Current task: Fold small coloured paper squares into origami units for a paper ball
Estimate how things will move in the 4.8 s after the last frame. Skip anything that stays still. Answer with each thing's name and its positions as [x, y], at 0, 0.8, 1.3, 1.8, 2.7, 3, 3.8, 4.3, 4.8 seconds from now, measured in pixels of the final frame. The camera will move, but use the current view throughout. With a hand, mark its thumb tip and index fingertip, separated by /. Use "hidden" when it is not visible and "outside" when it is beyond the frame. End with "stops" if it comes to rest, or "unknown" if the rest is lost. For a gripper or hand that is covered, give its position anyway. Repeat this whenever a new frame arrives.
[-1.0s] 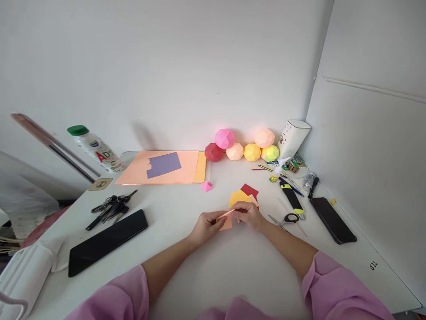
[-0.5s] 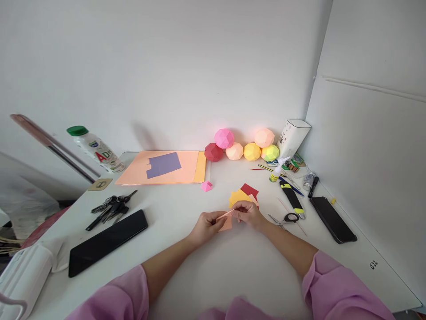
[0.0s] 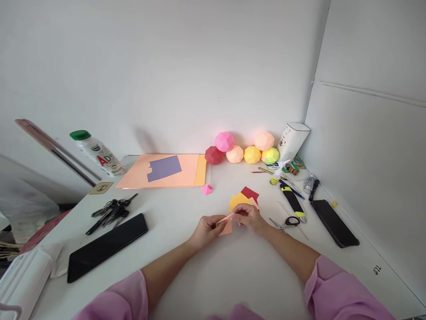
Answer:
left hand: [226, 222]/[230, 229] [227, 222]/[229, 232] [226, 222]/[231, 228] [227, 221]/[230, 227] [227, 219]/[225, 224] [227, 219]/[224, 226] [224, 224]/[223, 227] [227, 223]/[225, 227] [219, 220]/[214, 223]
right hand: [232, 217]/[234, 216] [232, 217]/[234, 216] [233, 217]/[234, 217] [234, 215]/[230, 213] [230, 220]/[227, 221] [230, 220]/[227, 222] [229, 223]/[228, 227] [230, 223]/[230, 224] [236, 218]/[239, 219]

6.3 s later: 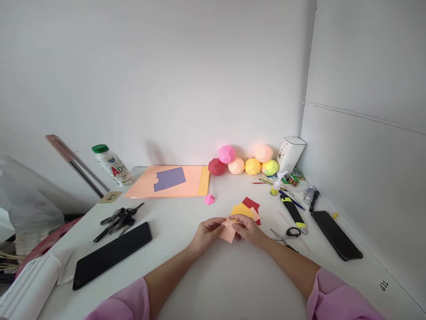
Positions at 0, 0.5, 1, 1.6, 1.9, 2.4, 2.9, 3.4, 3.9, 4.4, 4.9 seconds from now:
left hand: [225, 225]/[226, 222] [225, 227]/[227, 221] [228, 227]/[229, 224] [227, 231]/[227, 217] [225, 227]/[222, 213] [227, 229]/[227, 229] [226, 228]/[219, 226] [225, 230]/[228, 220] [228, 234]/[231, 223] [227, 231]/[229, 223] [228, 230]/[232, 230]
right hand: [233, 225]/[229, 219] [232, 224]/[235, 229] [232, 225]/[233, 231] [232, 228]/[233, 232] [229, 235]/[234, 235] [232, 227]/[238, 229] [231, 231]/[239, 231] [232, 231]/[240, 231] [231, 234]/[238, 233] [231, 230]/[236, 232] [232, 230]/[236, 230]

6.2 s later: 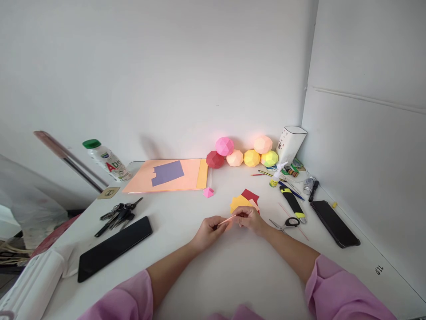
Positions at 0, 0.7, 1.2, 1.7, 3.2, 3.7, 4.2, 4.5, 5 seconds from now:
left hand: [228, 223]/[227, 231] [227, 222]/[225, 233] [228, 223]/[226, 231] [227, 221]/[225, 228] [223, 223]/[220, 225] [221, 217]/[219, 217] [225, 226]/[224, 228] [223, 224]/[221, 226] [227, 227]/[226, 229]

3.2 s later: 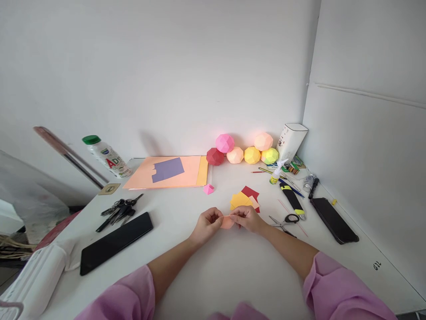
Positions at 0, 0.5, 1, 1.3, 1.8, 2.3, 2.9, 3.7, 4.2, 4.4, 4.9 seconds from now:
left hand: [223, 219]/[220, 221] [221, 213]/[219, 213] [225, 222]/[224, 224] [223, 220]/[221, 222] [227, 223]/[226, 225] [223, 216]/[218, 221] [223, 211]/[223, 217] [225, 217]/[228, 210] [225, 218]/[227, 210] [226, 221]/[228, 207] [227, 224]/[234, 213]
right hand: [230, 217]/[231, 220] [232, 215]/[232, 218] [229, 220]/[229, 223] [231, 219]/[234, 220] [232, 222]/[233, 223] [238, 212]/[240, 213] [232, 214]/[233, 214] [230, 217]/[228, 212] [229, 221]/[238, 223] stops

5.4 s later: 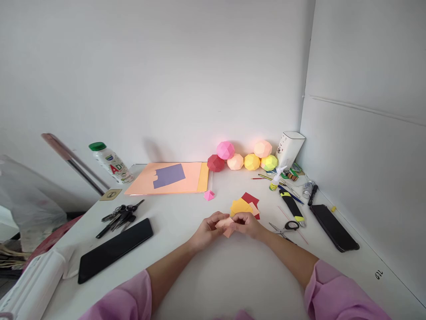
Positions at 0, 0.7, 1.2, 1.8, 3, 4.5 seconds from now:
left hand: [227, 226]/[230, 217] [228, 225]/[233, 221] [230, 227]/[234, 229] [230, 226]/[235, 232] [230, 224]/[230, 226] [229, 225]/[225, 229]
right hand: [230, 225]/[236, 227] [232, 224]/[236, 225] [231, 225]/[234, 221] [232, 226]/[235, 223] [231, 224]/[226, 223] [231, 225]/[231, 230]

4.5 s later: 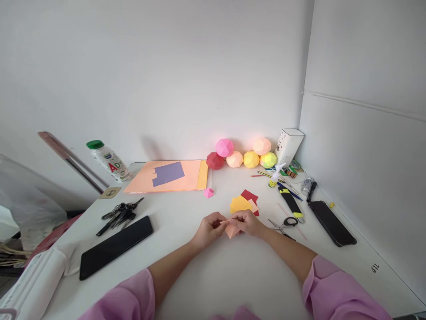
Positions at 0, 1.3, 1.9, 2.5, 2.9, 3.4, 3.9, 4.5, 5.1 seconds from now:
peach paper square: [231, 229] [231, 231] [233, 229] [230, 225] [231, 219] [228, 220] [223, 220] [225, 221] [225, 223]
left hand: [229, 222]/[225, 226] [226, 225]/[225, 227] [228, 224]/[225, 229] [223, 219]/[219, 224] [224, 213]/[224, 216] [223, 212]/[224, 210] [222, 212]/[221, 207] [227, 219]/[229, 211] [226, 220]/[229, 214]
right hand: [230, 222]/[230, 227] [230, 224]/[230, 229] [232, 224]/[231, 225] [237, 217]/[238, 219] [234, 213]/[230, 214] [235, 211]/[229, 214] [231, 220]/[230, 213] [231, 218]/[230, 215] [231, 219]/[229, 217]

